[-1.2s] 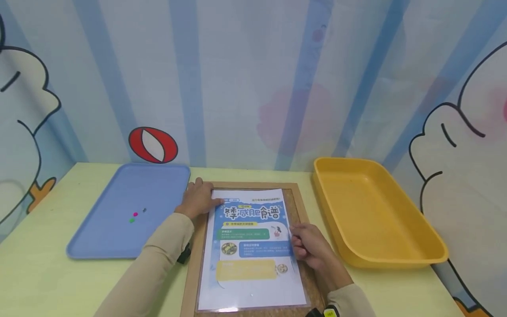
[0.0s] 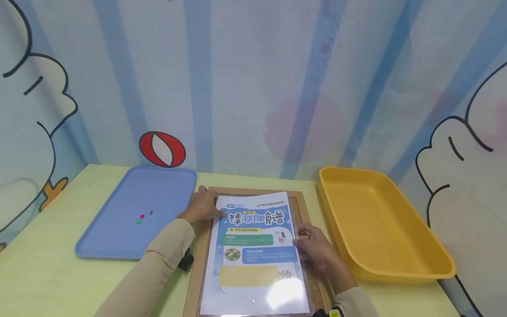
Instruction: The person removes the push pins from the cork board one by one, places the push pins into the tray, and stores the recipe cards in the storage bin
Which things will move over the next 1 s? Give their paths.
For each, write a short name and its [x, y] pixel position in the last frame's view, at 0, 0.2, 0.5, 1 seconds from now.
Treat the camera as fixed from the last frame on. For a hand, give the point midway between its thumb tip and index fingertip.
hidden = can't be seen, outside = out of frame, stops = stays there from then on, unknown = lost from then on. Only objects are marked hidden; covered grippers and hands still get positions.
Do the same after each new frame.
stack of laminated recipe cards: [253, 248] [255, 248] [256, 244] [259, 239]

